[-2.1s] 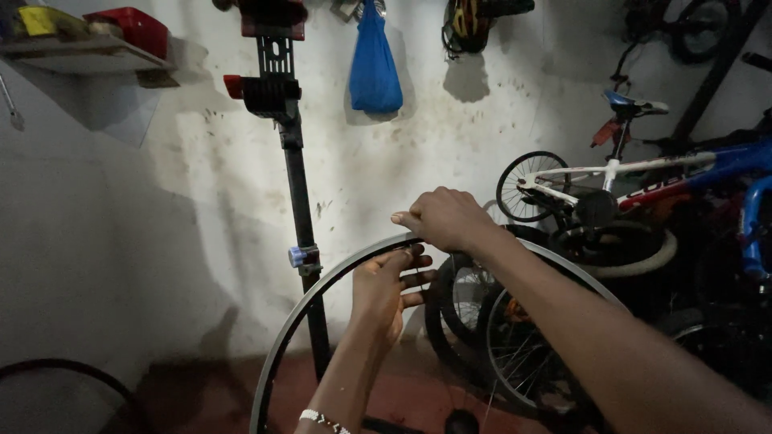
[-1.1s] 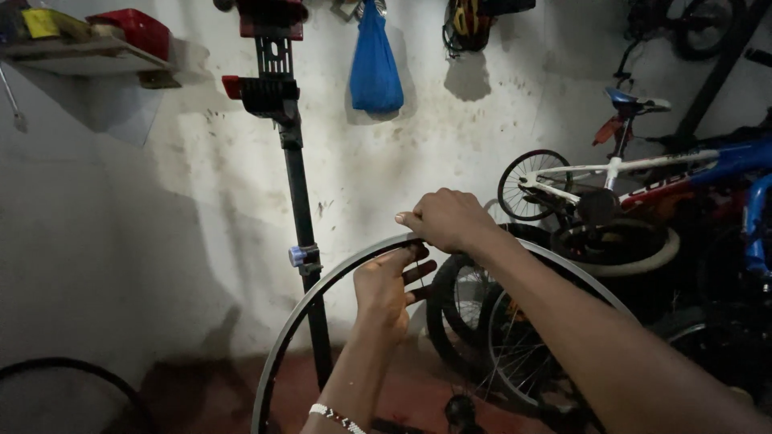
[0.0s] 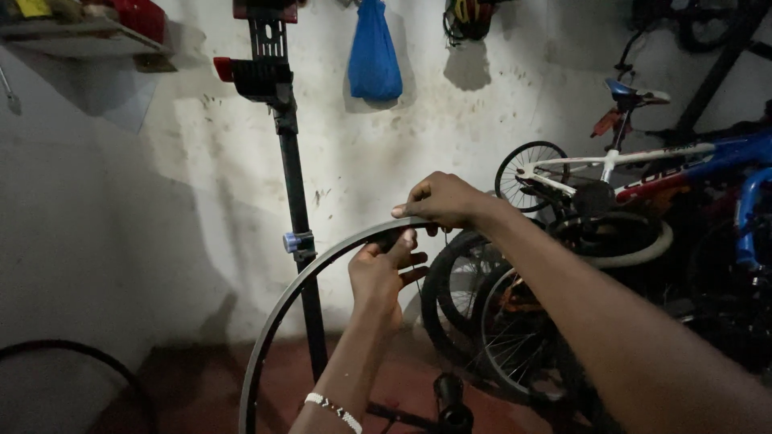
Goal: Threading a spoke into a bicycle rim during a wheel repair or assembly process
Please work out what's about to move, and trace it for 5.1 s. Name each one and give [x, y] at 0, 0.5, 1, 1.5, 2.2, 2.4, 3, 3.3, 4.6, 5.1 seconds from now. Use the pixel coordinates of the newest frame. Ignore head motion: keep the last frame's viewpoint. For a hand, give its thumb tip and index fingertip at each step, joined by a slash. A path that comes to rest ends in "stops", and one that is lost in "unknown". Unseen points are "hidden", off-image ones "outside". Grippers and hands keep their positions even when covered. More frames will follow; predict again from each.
silver bicycle wheel rim: [384, 228] [384, 227] [382, 227] [382, 227] [386, 230] [387, 226] [396, 224] stops
thin metal spoke: [416, 272] [417, 277] [418, 279] [417, 295] [422, 282] [416, 254] [416, 291] [414, 303] [413, 297] [411, 289]
left hand: [413, 234]/[409, 240] [410, 239]/[412, 240] [412, 241]/[409, 239] [404, 237]/[415, 235] [411, 242]/[414, 241] [418, 259]/[423, 254] [382, 210]/[417, 230] [392, 212]/[399, 232] [394, 215]/[406, 225] [392, 218]/[405, 228]
right hand: [396, 214]/[408, 222] [400, 214]/[410, 225] [397, 214]/[410, 224] [397, 213]/[410, 225] [402, 209]/[401, 209] [403, 210]/[399, 208] [401, 208]/[405, 211] [395, 209]/[400, 212] [399, 208]/[405, 208] [396, 213]/[400, 213]

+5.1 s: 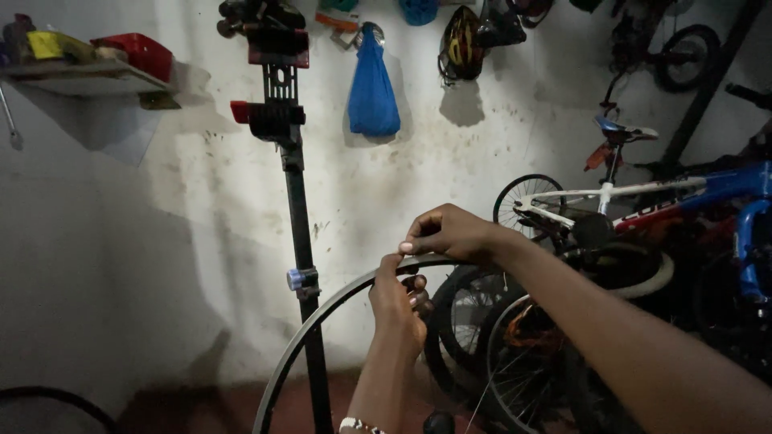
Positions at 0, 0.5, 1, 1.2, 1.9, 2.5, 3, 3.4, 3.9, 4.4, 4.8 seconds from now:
silver bicycle wheel rim: [410, 263] [409, 263] [413, 264] [413, 263] [390, 267] stops
thin metal spoke: [421, 332] [421, 318] [422, 327] [424, 326] [431, 311] [428, 312] [429, 314] [426, 309] stops
small metal spoke nipple: [404, 256] [406, 251] [413, 246] [416, 245] hidden hidden hidden hidden hidden hidden hidden
left hand: [400, 258]/[413, 268] [397, 255]/[408, 258] [401, 255]/[413, 267] [399, 255]/[419, 273] [427, 285]/[430, 272] [428, 285]/[428, 271] [428, 288]/[411, 266] [418, 279]/[420, 269] [407, 279]/[414, 277] [412, 277]/[420, 292] [397, 284]/[416, 291]
right hand: [404, 252]/[407, 252] [406, 245]/[407, 240] [408, 243]/[403, 242] [412, 238]/[408, 239] [417, 261]/[412, 260] [418, 266]/[411, 267] [414, 278]/[427, 270] [413, 266]/[417, 264] [410, 255]/[417, 263] [409, 256]/[428, 264] [408, 256]/[425, 264]

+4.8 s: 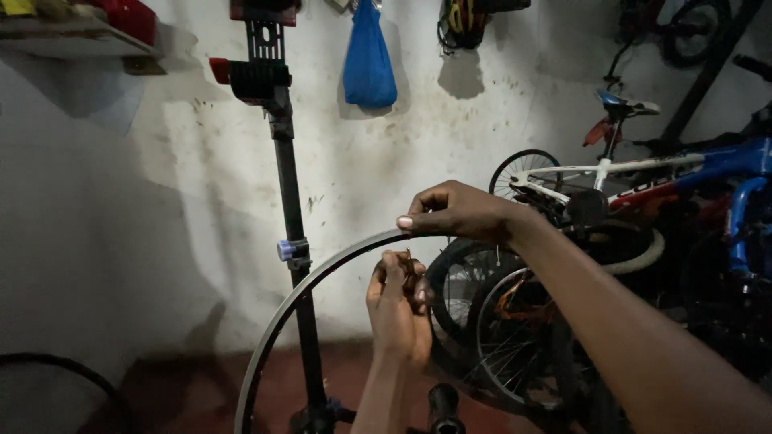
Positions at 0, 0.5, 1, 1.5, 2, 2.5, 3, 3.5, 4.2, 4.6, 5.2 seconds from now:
silver bicycle wheel rim: [381, 237] [384, 236] [384, 239] [383, 239] [381, 237] [382, 238] [383, 238] [386, 240] [389, 232] [414, 220] [407, 232]
thin metal spoke: [411, 280] [410, 283] [411, 285] [411, 283] [409, 277] [406, 285] [384, 322] [382, 342] [433, 276] [435, 276] [426, 284]
left hand: [387, 253]/[407, 260] [392, 254]/[401, 251] [372, 255]/[417, 255] [355, 256]/[422, 264] [350, 253]/[414, 252] [355, 256]/[405, 261] [328, 280]/[367, 308] [294, 319]/[342, 316] [436, 248]/[453, 252] [430, 228]/[445, 235] [426, 241]/[432, 245]
right hand: [399, 225]/[416, 233] [398, 216]/[415, 233] [398, 222]/[414, 233] [396, 224]/[417, 231] [395, 223]/[415, 231] [396, 224]/[420, 230] [397, 223]/[421, 229] [397, 224]/[423, 230] [399, 209]/[413, 223] [423, 349]/[436, 320] [463, 401]/[461, 387]

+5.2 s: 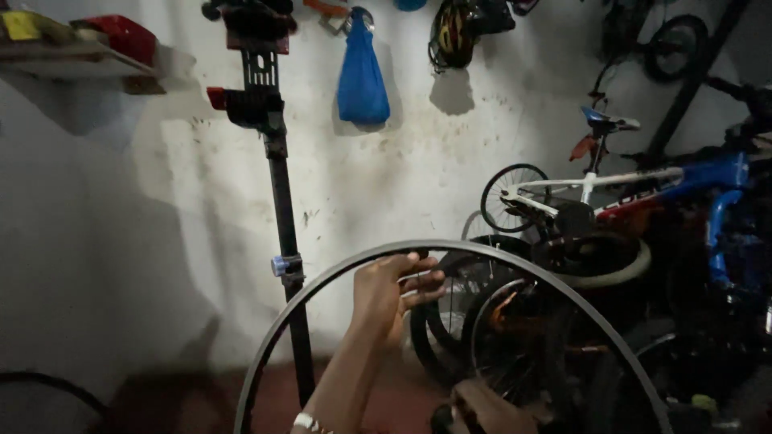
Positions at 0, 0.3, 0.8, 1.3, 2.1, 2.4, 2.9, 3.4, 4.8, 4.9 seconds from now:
silver bicycle wheel rim: [398, 246] [398, 241] [397, 236] [391, 230] [374, 239] stops
thin metal spoke: [416, 295] [411, 295] [400, 299] [398, 290] [402, 278] [403, 278] [404, 274] [405, 281] stops
left hand: [416, 254]/[422, 258] [410, 253]/[414, 262] [397, 246]/[401, 250] [392, 239]/[402, 244] [404, 245]/[399, 244] [401, 246]/[409, 245] [407, 244]/[404, 242] [404, 246]/[398, 248] [408, 244]/[408, 243] [405, 245]/[410, 244]
right hand: [456, 411]/[454, 397] [424, 414]/[423, 388] [402, 410]/[411, 374] [419, 249]/[424, 252] [387, 228]/[402, 243] [386, 228]/[405, 246] stops

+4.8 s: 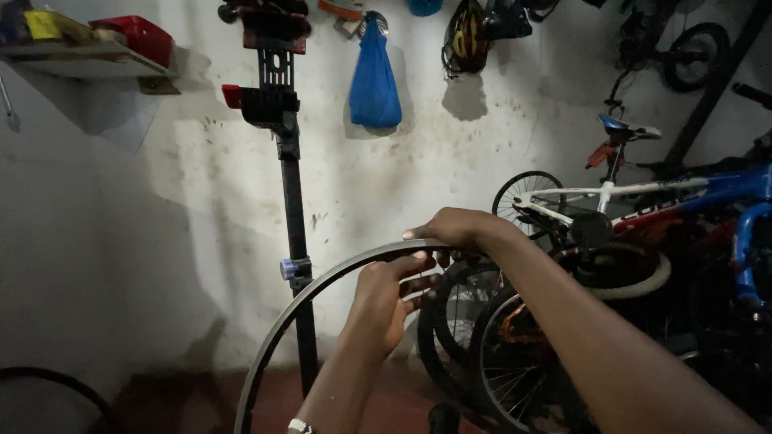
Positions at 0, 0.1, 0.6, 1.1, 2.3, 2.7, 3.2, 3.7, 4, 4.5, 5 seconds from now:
silver bicycle wheel rim: [388, 248] [389, 248] [390, 249] [389, 249] [392, 247] [395, 248] [413, 245] [415, 244] [415, 246] [413, 247] [405, 248]
thin metal spoke: [422, 292] [421, 293] [425, 293] [425, 295] [426, 295] [425, 296] hidden hidden hidden hidden [419, 314]
left hand: [427, 254]/[425, 252] [423, 255]/[427, 254] [424, 255]/[425, 257] [425, 259]/[423, 263] [424, 259]/[434, 259] [407, 265]/[400, 270] [422, 257]/[413, 245] [421, 252]/[410, 242] [417, 253]/[407, 244] [420, 255]/[403, 244] [445, 326]/[445, 315]
right hand: [403, 237]/[424, 258] [402, 238]/[423, 258] [405, 236]/[426, 256] [405, 235]/[425, 257] [404, 235]/[425, 256] [404, 233]/[435, 245] [411, 235]/[423, 244] [432, 239]/[417, 243] [430, 240]/[423, 245] [432, 240]/[422, 248] [430, 214]/[437, 235]

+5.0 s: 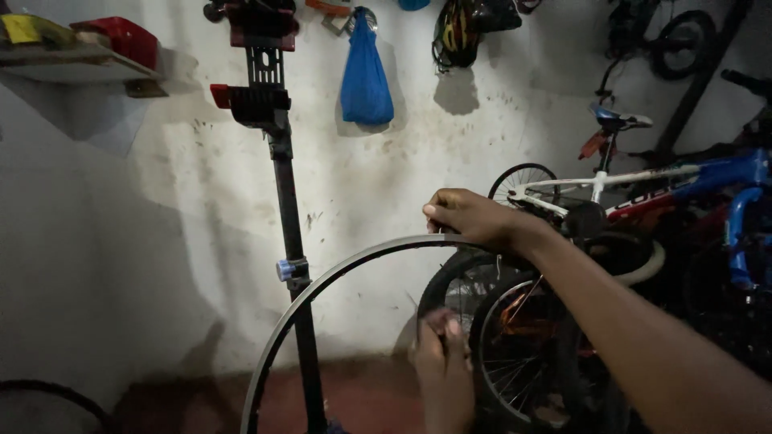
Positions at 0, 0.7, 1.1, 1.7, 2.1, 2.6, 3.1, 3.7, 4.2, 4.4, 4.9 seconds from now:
small metal spoke nipple: [439, 229] [424, 257] [414, 276] [415, 281] [413, 278] [415, 278] [414, 281] [406, 297] [405, 282] stops
left hand: [442, 317]/[442, 306] [435, 346]/[424, 314] [445, 355]/[448, 330] [454, 370]/[442, 319] [456, 362]/[455, 319] [460, 349]/[446, 318] [450, 357]/[432, 317] [459, 359]/[441, 312] [452, 343]/[430, 302] [452, 346]/[433, 308] [454, 353]/[427, 312]
right hand: [424, 208]/[431, 228] [427, 234]/[427, 242] [416, 270]/[411, 272] [417, 272]/[403, 274] [414, 268]/[401, 269] [415, 269]/[403, 273] [410, 273]/[406, 280] [407, 296]/[393, 285] [398, 299]/[394, 287] [397, 298]/[413, 287] [400, 298]/[411, 279]

